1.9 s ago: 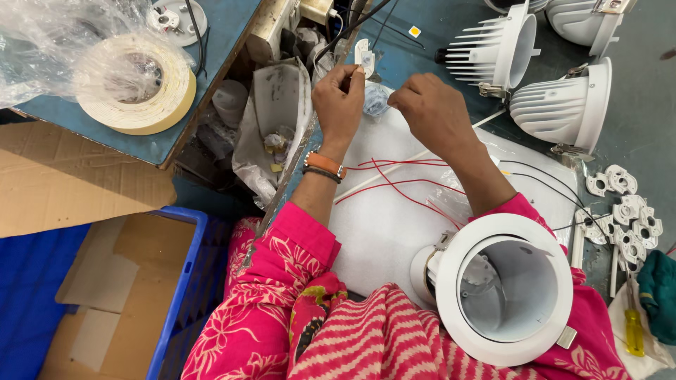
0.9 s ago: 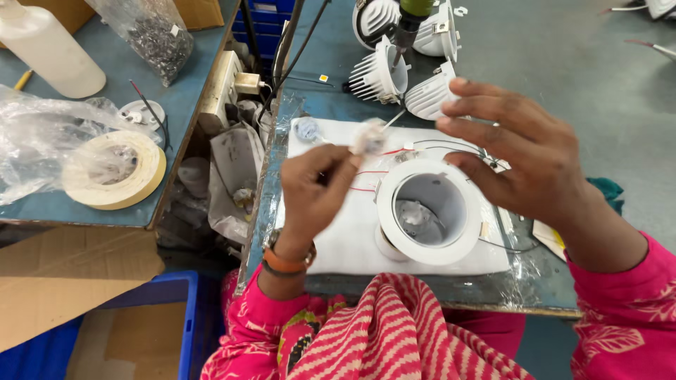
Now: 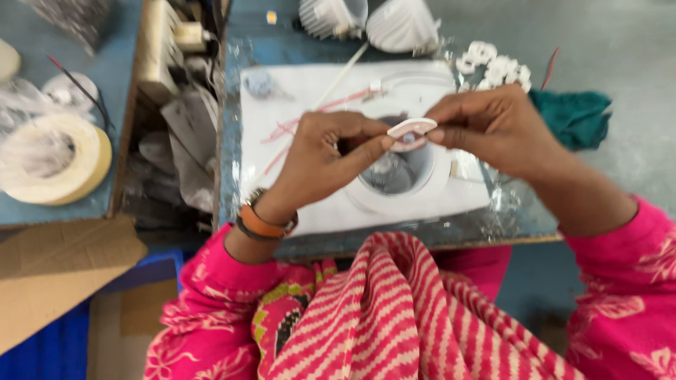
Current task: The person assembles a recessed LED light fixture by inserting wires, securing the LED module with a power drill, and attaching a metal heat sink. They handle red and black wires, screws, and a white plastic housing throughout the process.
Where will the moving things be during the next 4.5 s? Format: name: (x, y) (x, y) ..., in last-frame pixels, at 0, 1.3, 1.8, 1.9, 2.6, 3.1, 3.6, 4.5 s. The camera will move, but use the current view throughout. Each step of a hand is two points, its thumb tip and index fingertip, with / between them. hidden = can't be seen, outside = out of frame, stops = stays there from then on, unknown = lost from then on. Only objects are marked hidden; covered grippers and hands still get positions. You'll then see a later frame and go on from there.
white round downlight housing: (397, 171) (395, 152) (390, 154) (390, 155) (394, 150) (399, 148) stops
white LED module with red and black wires: (411, 133) hidden (382, 158) (383, 160) (387, 154) (393, 151) stops
left hand: (386, 142)/(391, 133) (403, 230)/(355, 182) (399, 227)/(373, 172) (397, 229)/(359, 179) (402, 229)/(376, 171) (405, 221)/(375, 173) (417, 219)/(393, 158) (415, 214)/(386, 168)
right hand: (435, 140)/(426, 129) (418, 160)/(418, 156) (416, 161)/(417, 157) (415, 161)/(417, 157) (539, 148)/(538, 134) (528, 184)/(528, 175) (492, 172)/(494, 160) (465, 166)/(458, 153)

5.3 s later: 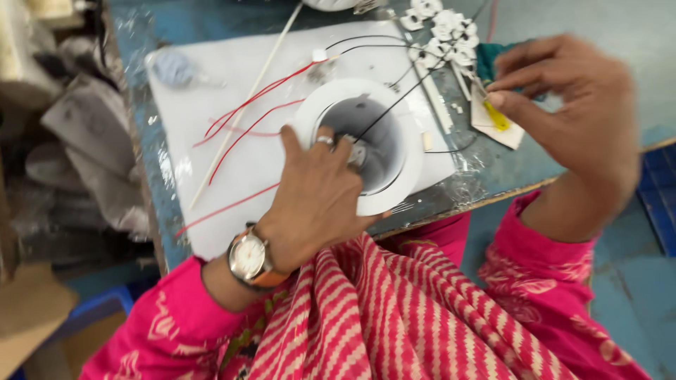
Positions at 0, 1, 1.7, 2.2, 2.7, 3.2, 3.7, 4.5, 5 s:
white round downlight housing: (357, 146) (365, 149) (365, 150) (363, 150) (363, 149) (368, 145) (359, 133) (360, 131) (362, 137)
left hand: (386, 219)/(340, 189) (400, 210)/(368, 165) (398, 208)/(366, 166) (395, 206)/(364, 166) (396, 208)/(362, 167) (399, 213)/(359, 171) (385, 209)/(338, 183) (382, 202)/(341, 176) (381, 208)/(339, 186)
right hand: (486, 97)/(489, 82) (411, 89)/(411, 86) (428, 95)/(419, 92) (425, 99)/(421, 92) (420, 101)/(424, 100) (445, 81)/(452, 77) (372, 141)/(379, 136) (374, 137)/(383, 136) (389, 112)/(385, 104)

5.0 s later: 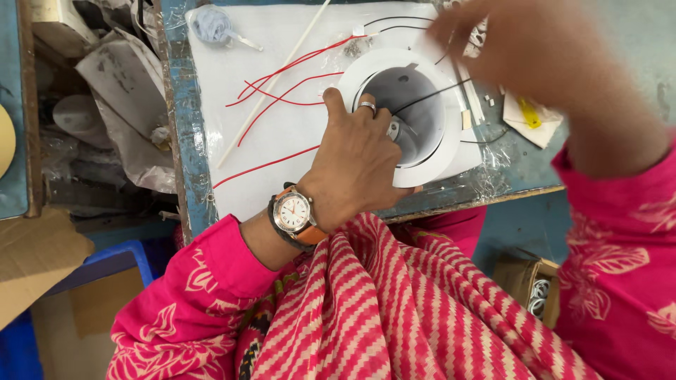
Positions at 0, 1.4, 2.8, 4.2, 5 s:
white round downlight housing: (399, 116) (399, 115) (403, 123) (425, 158) (425, 158)
white LED module with red and black wires: (392, 130) (389, 127) (390, 127) (411, 153) (411, 153)
green electric screwdriver: hidden (535, 47) (535, 79) (619, 36) (650, 42)
left hand: (412, 191)/(370, 166) (414, 191)/(368, 164) (412, 201)/(385, 141) (417, 89)/(396, 86) (417, 84)/(413, 79)
right hand: (432, 89)/(426, 82) (667, 66)/(493, 63) (654, 67)/(544, 46) outside/(612, 9) outside/(643, 10)

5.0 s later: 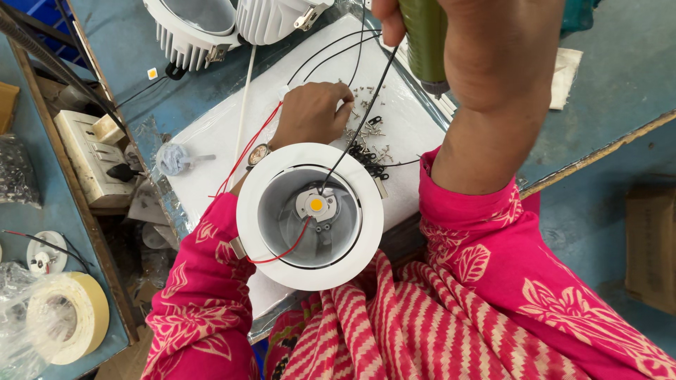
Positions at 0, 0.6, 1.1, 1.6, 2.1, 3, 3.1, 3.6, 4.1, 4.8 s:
green electric screwdriver: (425, 38) (436, 66) (439, 87) hidden hidden (423, 78) (433, 59) (427, 36) (431, 60) (335, 143)
left hand: (350, 106)/(348, 102) (357, 110)/(362, 103) (367, 116)/(373, 103) (365, 115)/(364, 104) (363, 98)/(345, 106) (378, 109)/(372, 105) (364, 95)/(360, 91) (378, 112)/(379, 102) (289, 86)/(280, 93) (305, 218)/(288, 222)
right hand: outside/(407, 4) (438, 11)/(413, 38) (422, 24)/(407, 45) (412, 20)/(401, 40) (404, 24)/(394, 44) (430, 27)/(410, 46) (445, 13)/(422, 34) outside/(412, 8) outside/(427, 22) (397, 90)/(330, 111)

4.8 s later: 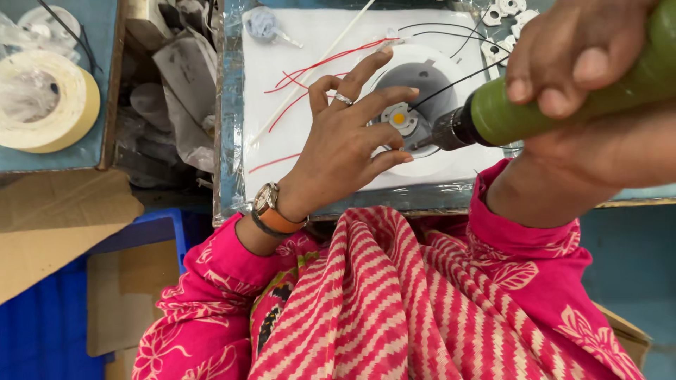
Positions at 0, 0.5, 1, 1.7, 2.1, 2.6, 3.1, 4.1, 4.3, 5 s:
white round downlight housing: (412, 108) (412, 108) (436, 138) (432, 134) (430, 139) (426, 146) (429, 151) (441, 146) (438, 140) (423, 138)
white LED module with red and black wires: (399, 118) (399, 118) (399, 118) (399, 118) (399, 118) (399, 118) (399, 118) (399, 118) (399, 118) (410, 138)
green electric screwdriver: (560, 97) (521, 96) (527, 89) (537, 77) (563, 97) (561, 109) (571, 145) hidden hidden hidden
left hand: (409, 162)/(388, 157) (411, 144)/(398, 138) (407, 133)/(407, 128) (395, 136)/(406, 117) (399, 119)/(410, 109) (414, 125)/(404, 113) (417, 125)/(407, 113) (405, 150)/(436, 101) (399, 146)/(429, 93) (398, 145)/(420, 102)
right hand: outside/(591, 63) (665, 95)/(560, 71) unknown

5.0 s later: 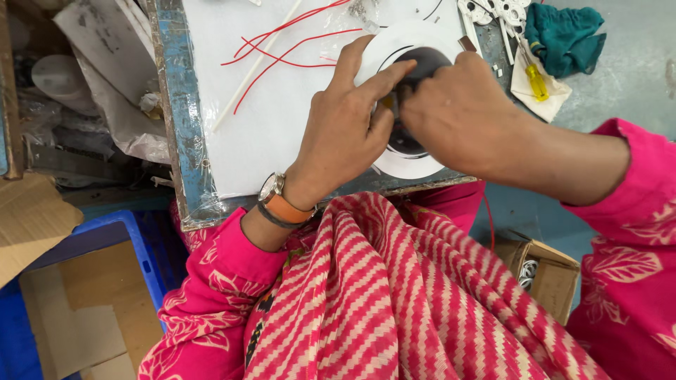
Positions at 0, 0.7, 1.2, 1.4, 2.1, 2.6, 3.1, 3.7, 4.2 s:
white round downlight housing: (414, 100) (415, 96) (420, 97) (410, 98) (395, 89) (399, 91) stops
left hand: (379, 109)/(406, 62) (374, 108)/(404, 73) (380, 109)/(410, 73) (373, 110)/(398, 74) (363, 115)/(385, 72) (367, 114)/(389, 71) (367, 112)/(392, 63) (368, 110)/(395, 59) (379, 107)/(390, 80)
right hand: (431, 118)/(435, 109) (488, 162)/(471, 151) (499, 180)/(492, 171) (459, 110)/(458, 97) (411, 113)/(402, 96) (407, 116)/(401, 95) (408, 114)/(401, 96) (400, 121)/(397, 96) (403, 127)/(397, 103)

